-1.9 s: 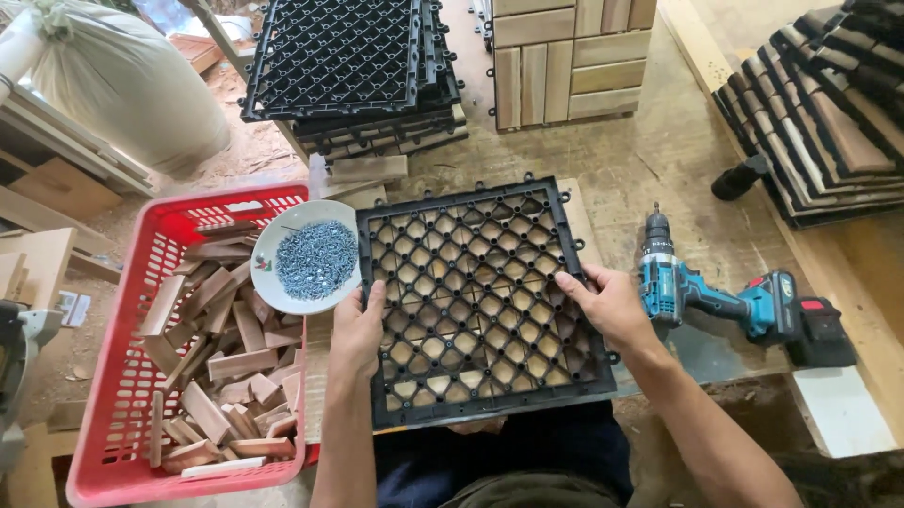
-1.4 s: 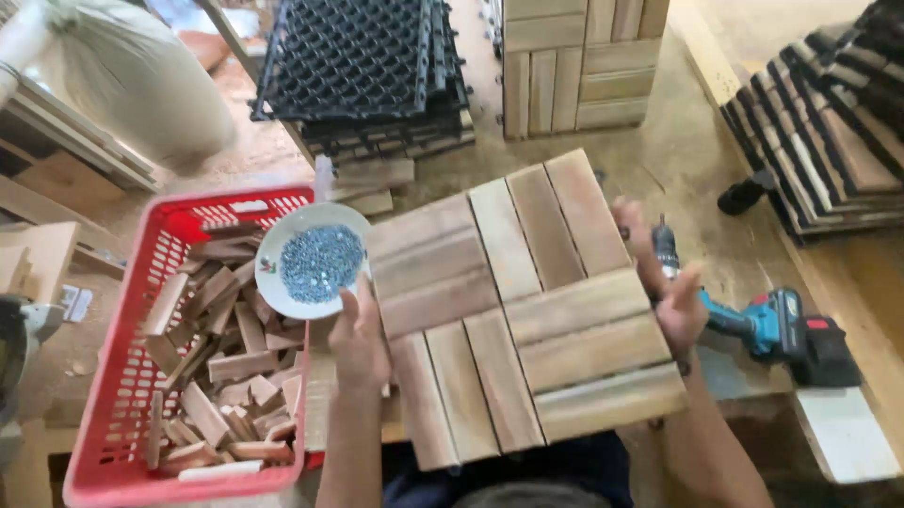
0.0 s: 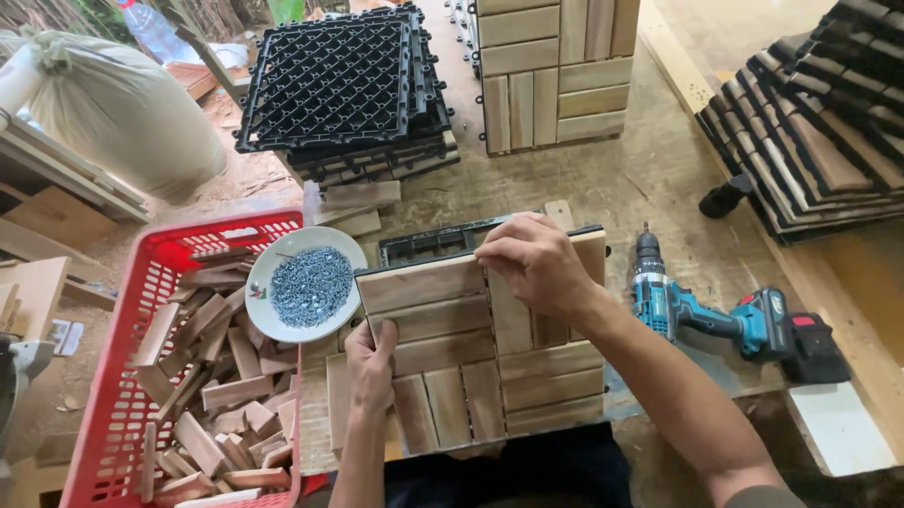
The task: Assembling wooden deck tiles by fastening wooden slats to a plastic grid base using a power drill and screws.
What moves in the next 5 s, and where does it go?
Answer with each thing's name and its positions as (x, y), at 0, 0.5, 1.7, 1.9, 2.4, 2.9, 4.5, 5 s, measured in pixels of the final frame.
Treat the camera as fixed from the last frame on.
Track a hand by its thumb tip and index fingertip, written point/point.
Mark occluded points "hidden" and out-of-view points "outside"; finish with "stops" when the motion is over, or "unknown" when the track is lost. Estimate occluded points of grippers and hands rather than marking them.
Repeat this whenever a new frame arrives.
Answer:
wooden deck tile with black plastic grid base: (489, 339) (486, 324) (483, 318) (483, 318) (483, 318) (488, 318) (494, 297) (547, 221)
left hand: (392, 308)/(397, 334) (392, 290)/(402, 309) (499, 356)/(461, 304) (494, 293)/(461, 254) (444, 333)/(473, 302) (461, 380)/(404, 342) (481, 344)/(484, 330) unknown
right hand: (479, 257)/(478, 255) (525, 267)/(540, 220) (523, 341)/(531, 293) (501, 323)/(520, 277) (525, 304)/(527, 276) (538, 317)/(579, 283) (570, 321)/(570, 302) (614, 282)/(599, 265)

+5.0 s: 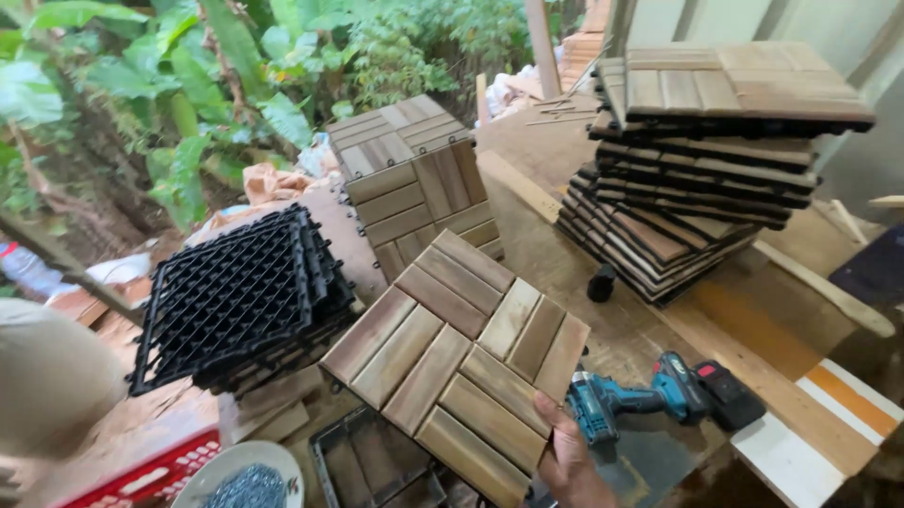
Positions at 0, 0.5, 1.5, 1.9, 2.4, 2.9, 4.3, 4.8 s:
wooden deck tile with black plastic grid base: (463, 353) (697, 111) (744, 80) hidden hidden hidden hidden hidden
right hand: (540, 392)/(523, 378) (739, 167)/(755, 179) (795, 110)/(750, 137) (656, 389)/(637, 376) outside outside outside outside

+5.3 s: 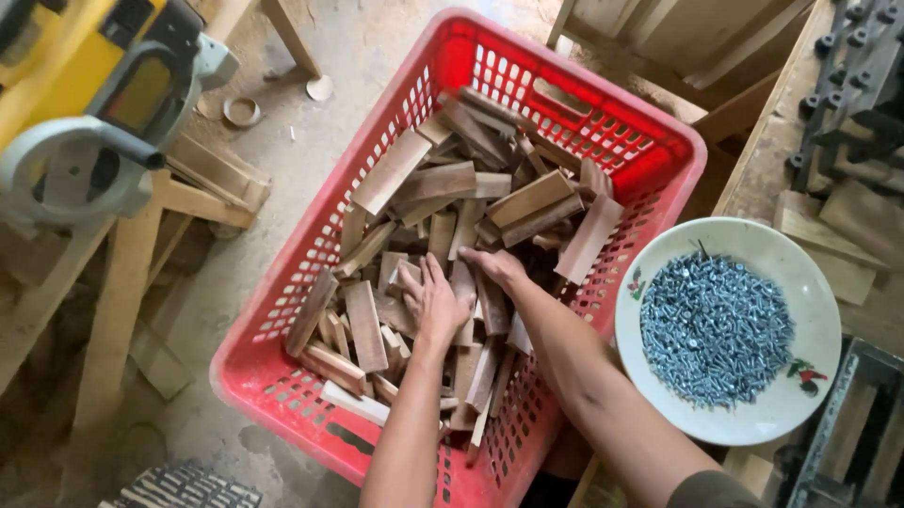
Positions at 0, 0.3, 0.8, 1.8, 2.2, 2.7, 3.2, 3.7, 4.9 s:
bunch of short wooden slats: hidden hidden hidden (435, 312) (427, 309) (434, 326) (438, 323) (415, 322) (522, 415)
left hand: (473, 298)/(427, 256) (463, 273)/(417, 238) (454, 265)/(431, 240) (417, 296)/(360, 280) (403, 307)/(360, 284) (426, 320)/(387, 307) (443, 321)/(378, 290) (419, 287)/(404, 294) (426, 408)/(456, 371)
right hand: (454, 249)/(489, 259) (449, 252)/(478, 265) (438, 250)/(446, 264) (441, 318)/(471, 301) (435, 344)/(459, 306) (447, 357)/(459, 294) (440, 329)/(443, 308) (412, 317)/(419, 301) (537, 426)/(544, 329)

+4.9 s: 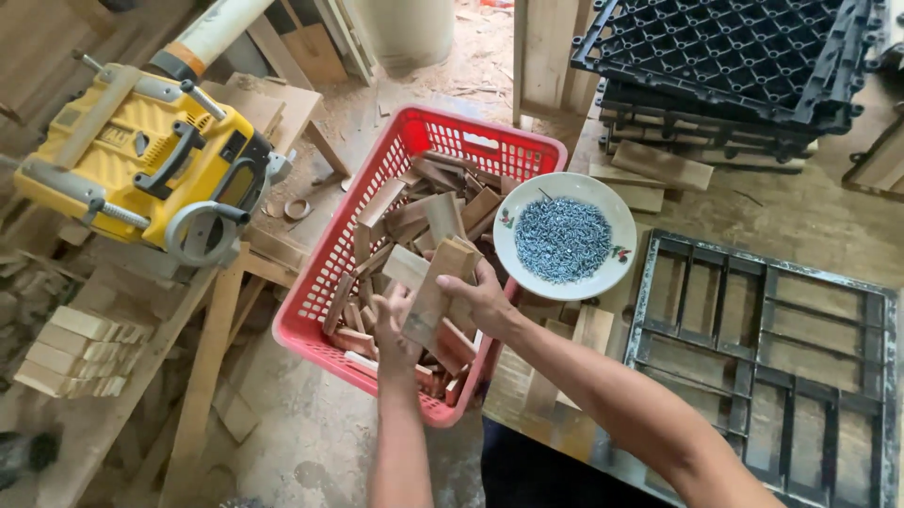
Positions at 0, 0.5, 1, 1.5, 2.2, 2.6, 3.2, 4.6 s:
bunch of short wooden slats: (435, 294) (483, 299) (567, 313) (581, 332) (592, 330) (607, 333) (589, 334) (683, 341)
left hand: (375, 285)/(404, 286) (468, 325)/(473, 289) (530, 319)/(554, 293) (600, 335)/(557, 294) (616, 350)/(588, 320) (566, 340)/(553, 316) (591, 334)/(585, 320) (560, 349)/(568, 326)
right hand: (430, 281)/(437, 240) (546, 268)/(533, 237) (622, 306)/(607, 277) (601, 355)/(609, 294) (616, 355)/(612, 313) (644, 331)/(639, 298) (586, 361)/(592, 318) (693, 319)/(683, 318)

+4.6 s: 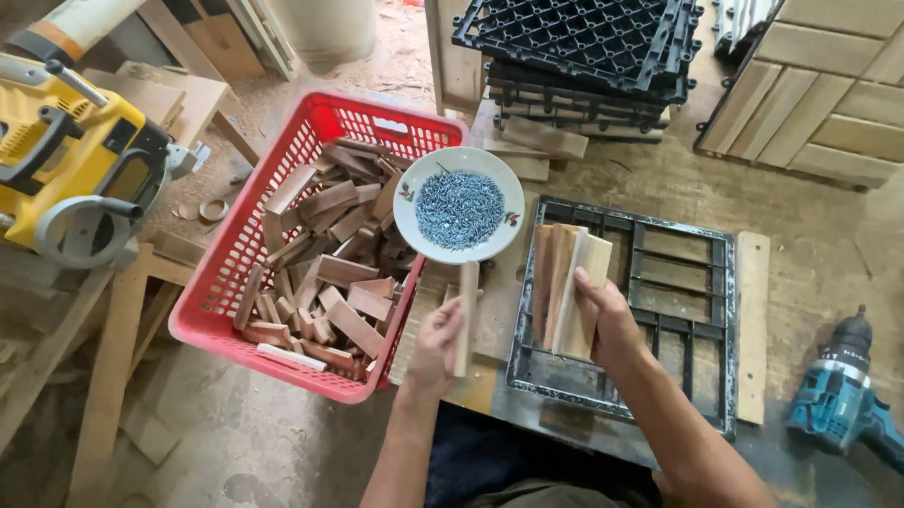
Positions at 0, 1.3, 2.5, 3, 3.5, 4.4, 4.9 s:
bunch of short wooden slats: (568, 289) (534, 297) (423, 324) (389, 351) (412, 293) (429, 299) (461, 316)
left hand: (462, 308)/(472, 288) (473, 314)/(437, 291) (472, 363)/(401, 266) (403, 405)/(347, 319) (415, 278)/(403, 283) (435, 276)/(404, 264) (467, 301)/(457, 275)
right hand: (573, 267)/(568, 269) (522, 277)/(524, 256) (436, 379)/(418, 265) (410, 392)/(383, 309) (409, 309)/(413, 285) (445, 374)/(452, 302) (453, 392)/(484, 308)

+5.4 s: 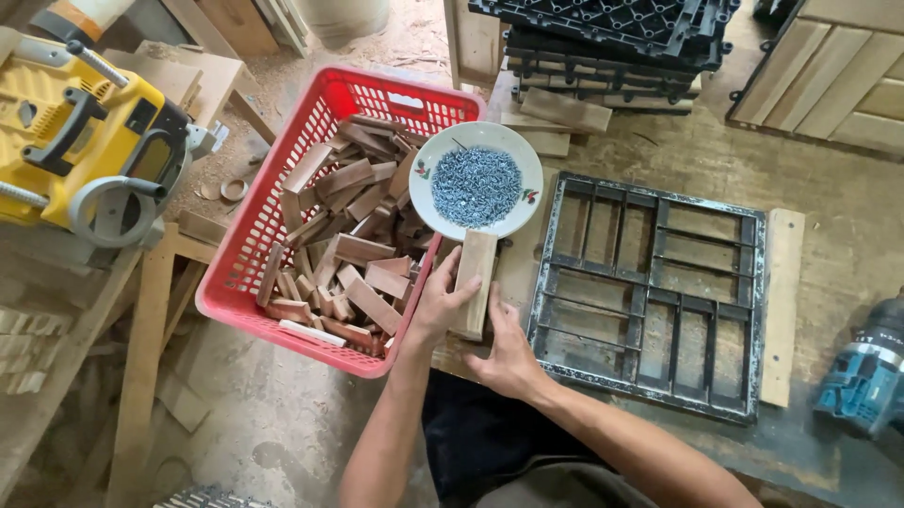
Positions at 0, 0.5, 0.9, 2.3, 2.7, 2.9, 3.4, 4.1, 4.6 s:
bunch of short wooden slats: (473, 285) (467, 285) (481, 275) (514, 273) (527, 265) (530, 276) (554, 276) (591, 258) (591, 258)
left hand: (486, 280)/(465, 244) (497, 283)/(476, 282) (507, 284)/(472, 270) (519, 283)/(503, 262) (531, 276)/(530, 252) (527, 271)/(519, 259) (505, 279)/(503, 260) (360, 273)/(341, 259) (355, 269)/(351, 269)
right hand: (456, 354)/(500, 282) (445, 363)/(470, 288) (470, 370)/(503, 285) (513, 308)/(530, 265) (519, 300)/(547, 247) (518, 291)/(543, 253) (535, 280)/(553, 258) (379, 268)/(386, 249) (388, 250)/(386, 239)

